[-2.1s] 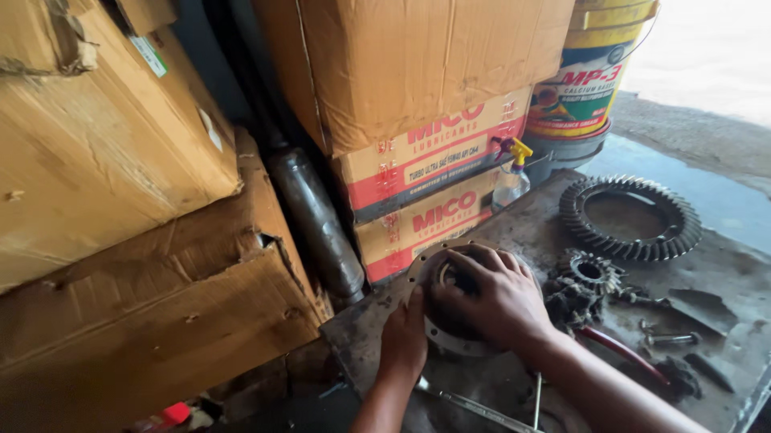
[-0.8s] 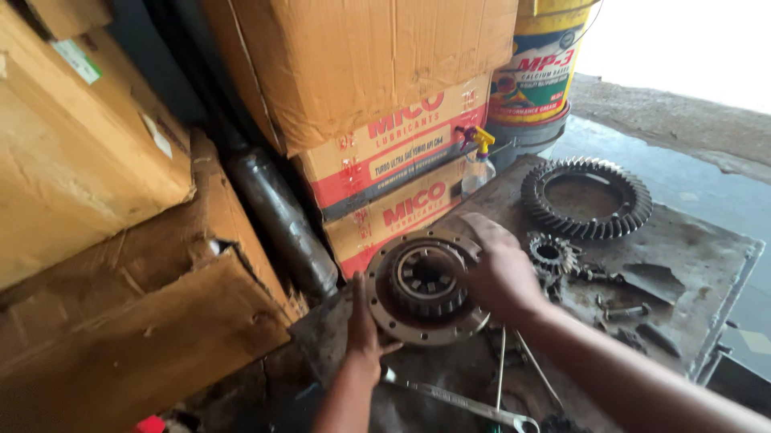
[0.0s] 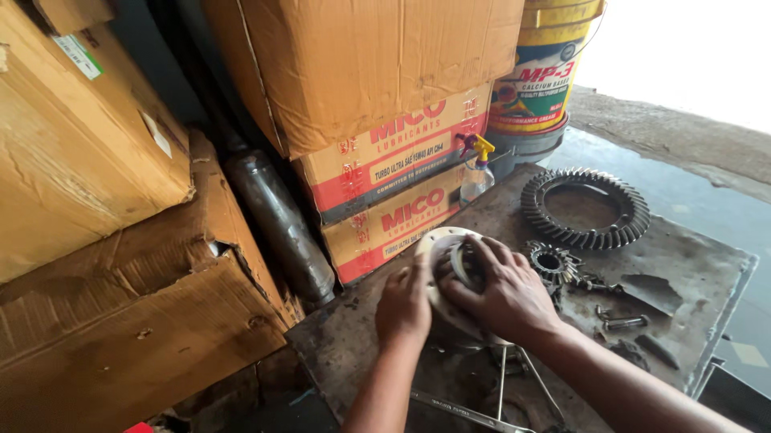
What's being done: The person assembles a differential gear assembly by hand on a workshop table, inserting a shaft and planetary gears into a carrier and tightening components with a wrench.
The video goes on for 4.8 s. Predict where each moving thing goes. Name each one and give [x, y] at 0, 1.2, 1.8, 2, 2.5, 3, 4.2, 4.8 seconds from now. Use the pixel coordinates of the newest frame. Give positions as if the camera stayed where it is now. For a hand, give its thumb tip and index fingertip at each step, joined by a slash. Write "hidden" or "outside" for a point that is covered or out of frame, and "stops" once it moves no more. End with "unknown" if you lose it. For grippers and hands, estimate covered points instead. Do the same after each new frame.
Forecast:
steel differential carrier with bearing: [452, 289] [468, 292] [472, 292] [471, 293] [417, 314] [396, 319] [467, 331] [453, 324]
left hand: [421, 254]/[406, 270] [414, 293]/[436, 298] [415, 289]/[441, 282] [417, 296]/[439, 285] [358, 297]/[362, 289] [348, 289]/[327, 290] [474, 275]/[439, 240] [463, 268]/[437, 233]
right hand: [446, 288]/[471, 231] [466, 267]/[497, 236] [475, 255]/[495, 241] [470, 257]/[486, 240] [442, 264]/[438, 259] [432, 275]/[407, 280] [508, 309]/[491, 356] [495, 313]/[473, 345]

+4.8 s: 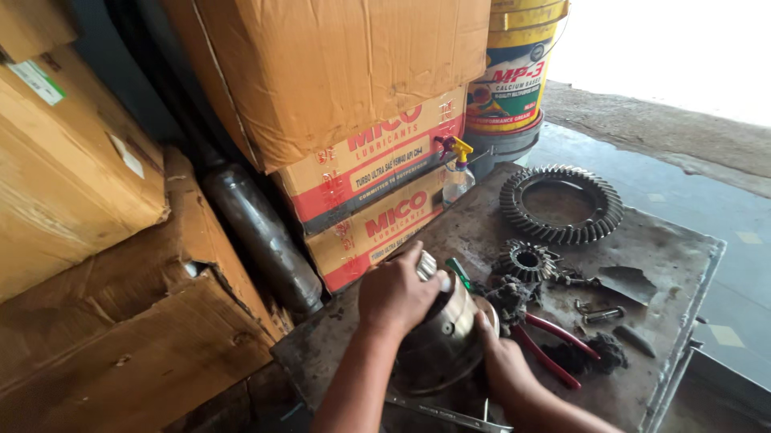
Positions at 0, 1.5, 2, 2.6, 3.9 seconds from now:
left hand: [445, 274]/[418, 241] [473, 311]/[452, 261] [459, 343]/[452, 283] [405, 296]/[376, 280] [391, 287]/[389, 284]
right hand: [482, 317]/[462, 350] [458, 387]/[476, 294] [467, 381]/[468, 323] [427, 282]/[431, 265] [432, 272]/[441, 270]

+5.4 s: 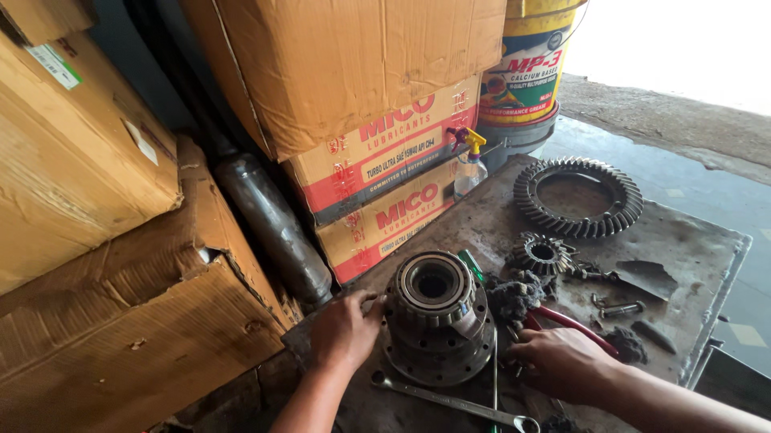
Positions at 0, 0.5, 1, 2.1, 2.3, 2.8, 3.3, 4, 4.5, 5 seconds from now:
left hand: [384, 298]/[374, 297] [383, 303]/[371, 297] [381, 309]/[370, 308] [388, 316]/[371, 305] [386, 314]/[372, 305] [391, 312]/[368, 306] [388, 310]/[371, 304] [383, 317]/[368, 307] [388, 313]/[372, 305] [383, 321]/[370, 310]
right hand: [529, 380]/[508, 364] [497, 307]/[490, 293] [572, 270]/[575, 265] [548, 279]/[537, 277] [495, 300]/[485, 304] [481, 300]/[476, 301] [485, 319]/[475, 298] [579, 270]/[581, 263] [633, 322]/[626, 306] [566, 280]/[575, 261]

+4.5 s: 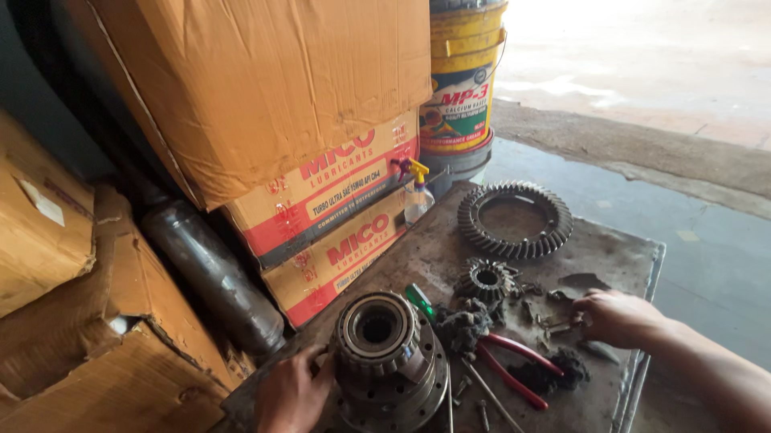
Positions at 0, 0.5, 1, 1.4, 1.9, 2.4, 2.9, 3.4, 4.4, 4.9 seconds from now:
steel differential carrier with bearing: [388, 361] [388, 361] [388, 361] [388, 361] [388, 361] [388, 361] [388, 361] [388, 361] [390, 342] [388, 341]
small steel bolt: hidden hidden hidden [536, 298] [504, 278] [431, 307] [426, 307] stops
left hand: [337, 355]/[321, 347] [334, 364]/[320, 352] [335, 360]/[322, 353] [336, 358]/[319, 353] [336, 355]/[321, 348] [335, 352]/[321, 343] [338, 349]/[321, 343] [336, 325]/[320, 302] [419, 359]/[318, 337] [411, 325]/[328, 333]
right hand: [575, 332]/[567, 316] [511, 297]/[518, 277] [545, 275]/[540, 271] [543, 302]/[537, 293] [506, 276]/[505, 276] [446, 311]/[438, 319] [441, 311]/[434, 321] [435, 315]/[435, 286] [430, 304]/[423, 294] [426, 312]/[421, 308]

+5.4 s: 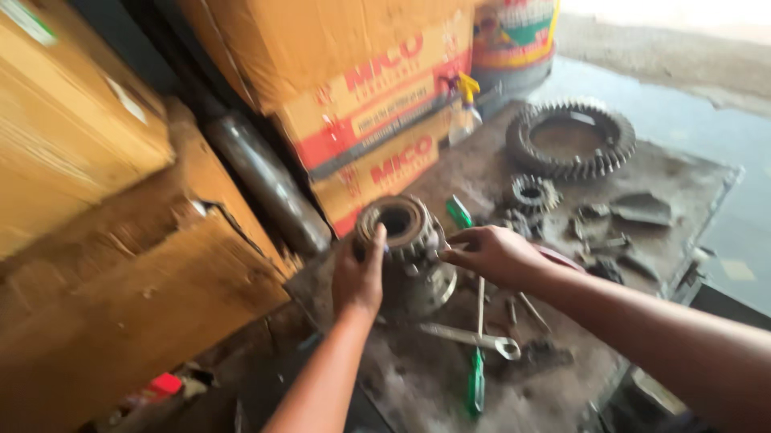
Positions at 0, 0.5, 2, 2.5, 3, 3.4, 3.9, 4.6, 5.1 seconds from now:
steel differential carrier with bearing: [405, 255] [401, 248] [412, 232] stops
small steel bolt: [435, 250] [423, 253] [439, 232] stops
left hand: [381, 229]/[367, 227] [414, 274]/[400, 258] [434, 242]/[365, 198] [431, 247]/[370, 195] [428, 248]/[367, 191] stops
right hand: [443, 253]/[452, 241] [437, 251]/[436, 238] [446, 236]/[452, 223] [440, 233]/[454, 222] [440, 235]/[447, 220] stops

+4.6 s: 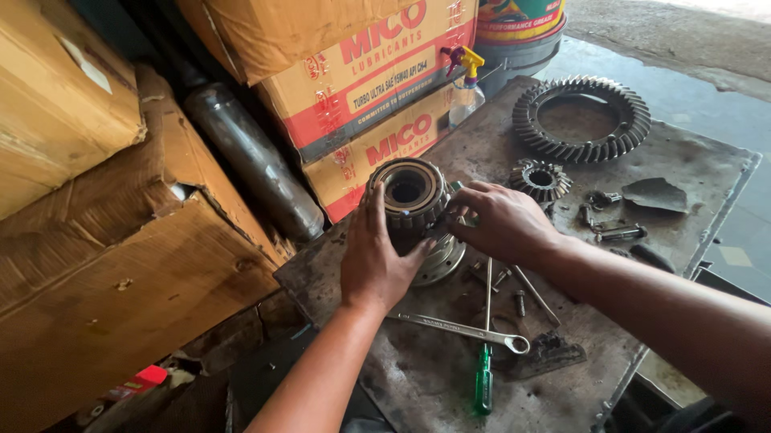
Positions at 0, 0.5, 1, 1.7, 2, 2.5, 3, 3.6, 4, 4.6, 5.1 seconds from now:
silver ring wrench: [451, 326] [451, 326] [451, 326] [483, 293] [555, 205] [523, 191] [531, 267] [532, 248] [540, 231] [535, 269] [547, 203]
left hand: [431, 242]/[373, 180] [430, 240]/[374, 177] [432, 236]/[374, 181] [429, 197]/[372, 161] [446, 204]/[398, 165] [447, 215]/[402, 178] [449, 208]/[402, 175] stops
right hand: [447, 227]/[454, 215] [448, 225]/[456, 215] [454, 253]/[475, 247] [487, 301]/[484, 301] [501, 205]/[534, 214] [483, 207]/[506, 201] [470, 227]/[466, 240] [467, 211]/[465, 223] [473, 213]/[475, 225] [463, 212]/[473, 232] [465, 208]/[480, 214]

